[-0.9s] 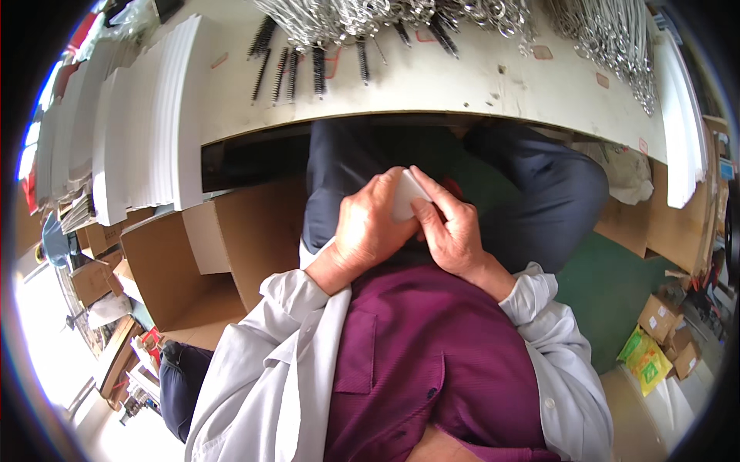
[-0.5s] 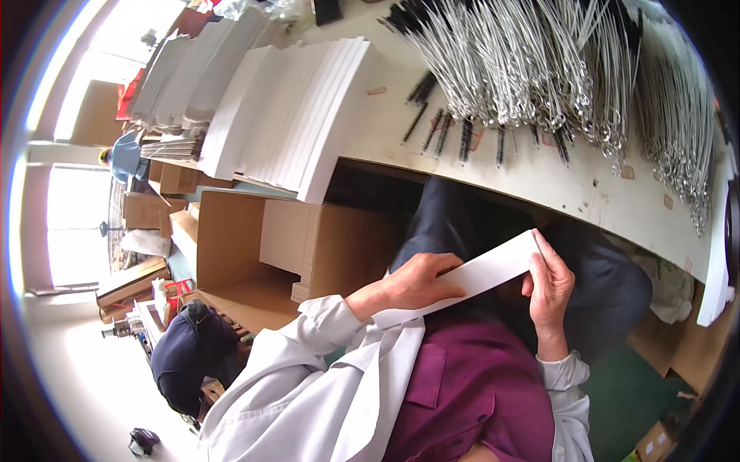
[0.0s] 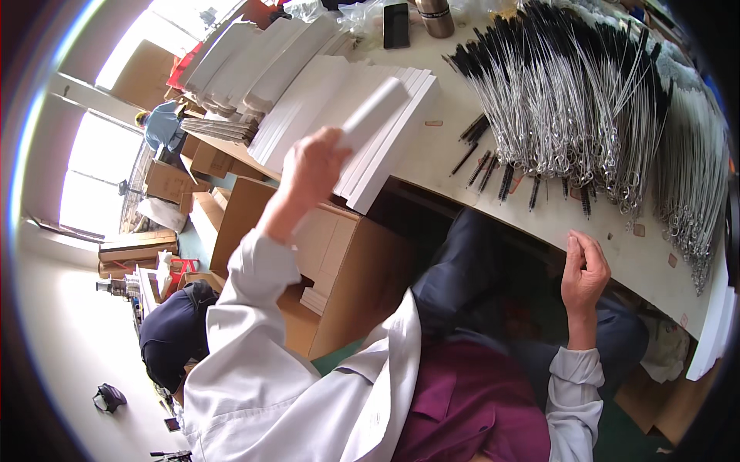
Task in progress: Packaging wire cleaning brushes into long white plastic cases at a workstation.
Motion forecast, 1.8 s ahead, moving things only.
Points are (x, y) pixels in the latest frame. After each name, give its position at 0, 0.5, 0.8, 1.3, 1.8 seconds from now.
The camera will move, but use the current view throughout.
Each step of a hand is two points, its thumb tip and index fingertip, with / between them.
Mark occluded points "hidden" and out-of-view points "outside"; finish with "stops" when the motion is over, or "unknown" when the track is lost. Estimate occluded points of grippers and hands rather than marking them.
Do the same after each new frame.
long white case: (341, 141) (293, 107) (319, 97) hidden hidden
left hand: (348, 153)/(341, 141) (316, 106)/(305, 100) (377, 116)/(365, 103) (483, 202)/(490, 192) (496, 207)/(505, 196)
right hand: (574, 239)/(574, 232) (572, 236)/(573, 233) (571, 239)/(571, 237) (688, 331)/(701, 328) (693, 344)/(710, 338)

